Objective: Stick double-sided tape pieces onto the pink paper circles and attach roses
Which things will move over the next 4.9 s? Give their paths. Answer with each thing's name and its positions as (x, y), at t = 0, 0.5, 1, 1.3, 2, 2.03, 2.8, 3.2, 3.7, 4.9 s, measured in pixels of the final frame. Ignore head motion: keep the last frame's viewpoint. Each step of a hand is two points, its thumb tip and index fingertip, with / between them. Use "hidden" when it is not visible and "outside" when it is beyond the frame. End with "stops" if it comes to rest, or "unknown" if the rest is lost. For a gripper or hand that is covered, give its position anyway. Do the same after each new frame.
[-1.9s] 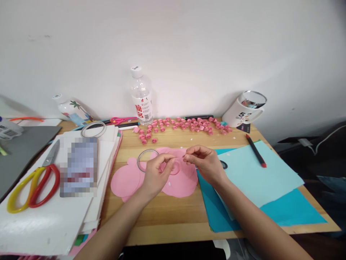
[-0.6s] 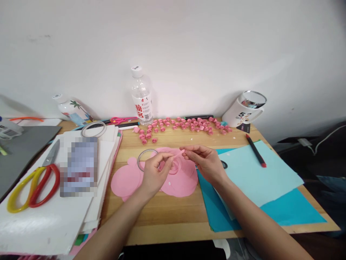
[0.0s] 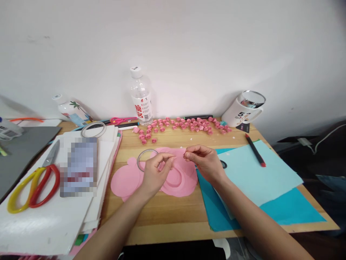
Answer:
right hand: (186, 155)/(188, 154) (186, 153)/(185, 151) (186, 155)/(187, 154) (186, 153)/(185, 149) (186, 153)/(184, 149) (186, 153)/(184, 149) (186, 153)/(183, 148) (185, 157)/(188, 154) (186, 153)/(185, 150) (189, 152)/(189, 150)

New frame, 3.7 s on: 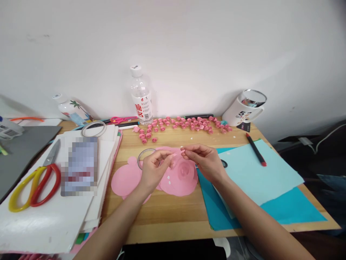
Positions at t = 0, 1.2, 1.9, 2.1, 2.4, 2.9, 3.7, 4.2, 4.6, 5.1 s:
left hand: (173, 156)/(174, 159) (176, 159)/(175, 161) (175, 157)/(175, 159) (175, 157)/(175, 158) (176, 158)/(177, 158) (173, 156)/(173, 154) (174, 156)/(176, 152) (181, 164)/(180, 155) (178, 159)/(179, 171) (178, 159)/(179, 171)

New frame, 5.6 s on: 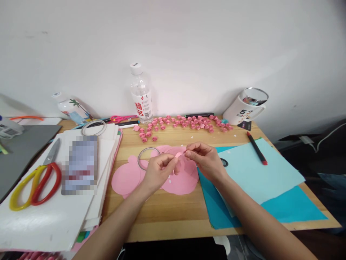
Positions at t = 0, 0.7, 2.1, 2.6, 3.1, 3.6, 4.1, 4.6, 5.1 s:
right hand: (187, 153)/(189, 152) (186, 155)/(189, 152) (185, 157)/(189, 154) (186, 153)/(183, 148) (186, 155)/(187, 151) (186, 156)/(188, 153) (186, 154)/(185, 150) (185, 156)/(187, 152) (186, 153)/(185, 150)

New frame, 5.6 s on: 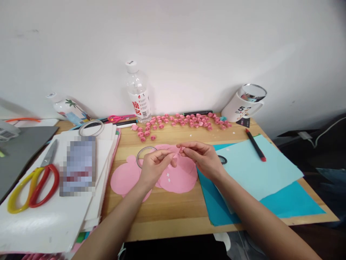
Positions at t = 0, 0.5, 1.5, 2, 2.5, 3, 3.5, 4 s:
left hand: (176, 155)/(178, 157) (177, 157)/(178, 158) (179, 161)/(179, 155) (177, 157)/(177, 158) (179, 162)/(178, 154) stops
right hand: (185, 150)/(182, 146) (184, 154)/(185, 150) (184, 154)/(187, 151) (186, 149)/(183, 145) (184, 155)/(185, 150) (184, 154)/(186, 150) (184, 155)/(187, 152) (185, 152)/(184, 149)

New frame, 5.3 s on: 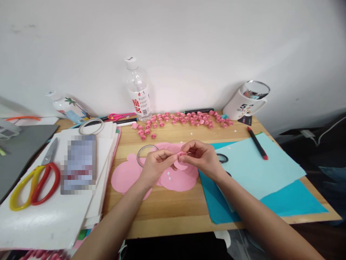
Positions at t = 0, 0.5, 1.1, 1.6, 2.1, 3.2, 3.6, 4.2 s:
pink paper spiral rose: (181, 157) (179, 160) (177, 154) (180, 155) (178, 154) (174, 155) (173, 154) (176, 159)
left hand: (179, 157)/(178, 159) (180, 158)/(176, 161) (174, 153)/(171, 153) (182, 160)/(179, 158) (183, 160)/(177, 152) (177, 154)/(174, 155) (173, 152)/(171, 155) (175, 155)/(176, 155)
right hand: (181, 160)/(185, 154) (175, 165)/(180, 159) (181, 154)/(183, 148) (181, 153)/(186, 147) (180, 156)/(183, 151) (177, 162)/(176, 153) (174, 162)/(175, 162) (176, 161)/(171, 166)

